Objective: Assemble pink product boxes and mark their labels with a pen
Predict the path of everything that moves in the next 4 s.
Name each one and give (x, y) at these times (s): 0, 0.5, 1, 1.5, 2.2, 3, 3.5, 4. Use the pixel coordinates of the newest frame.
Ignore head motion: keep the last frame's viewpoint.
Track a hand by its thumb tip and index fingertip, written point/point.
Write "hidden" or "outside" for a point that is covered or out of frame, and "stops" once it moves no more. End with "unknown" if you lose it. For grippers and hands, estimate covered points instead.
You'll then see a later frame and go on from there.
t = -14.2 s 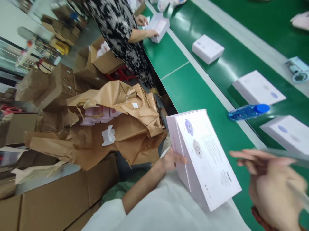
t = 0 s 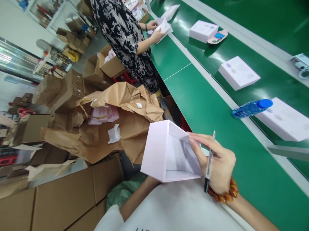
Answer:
clear pen with black cap: (210, 162) (220, 170) (214, 161) (207, 161) (210, 158) (207, 157) (204, 158) (202, 156)
pink box base with printed label: (173, 153) (179, 156) (180, 141) (184, 137) (189, 138) (187, 138) (184, 135) (183, 136)
pink box lid: (154, 151) (163, 150) (169, 143) (171, 140) (175, 140) (173, 139) (171, 137) (169, 137)
right hand: (190, 140)/(187, 140) (190, 144)/(188, 140) (188, 151)/(190, 139) (182, 154)/(194, 137) (188, 149)/(200, 137) (184, 152)/(198, 137) (182, 151)/(195, 138) (181, 149)/(194, 136)

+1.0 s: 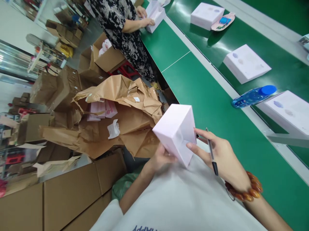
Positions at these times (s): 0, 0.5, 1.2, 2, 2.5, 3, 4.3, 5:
clear pen with black cap: (211, 151) (204, 152) (208, 149) (205, 148) (201, 149) (200, 148) (202, 148) (217, 153)
pink box base with printed label: (178, 133) (182, 129) (187, 130) (184, 130) (182, 127) (181, 128) (189, 135) (198, 137)
pink box lid: (167, 136) (169, 133) (173, 133) (170, 132) (168, 130) (166, 130) (173, 134) (176, 133)
right hand: (185, 143)/(188, 131) (179, 146)/(192, 129) (186, 141)/(198, 129) (181, 144)/(196, 128) (179, 143)/(193, 130) (179, 141)/(192, 127) (186, 147)/(192, 128) (198, 148)/(203, 130)

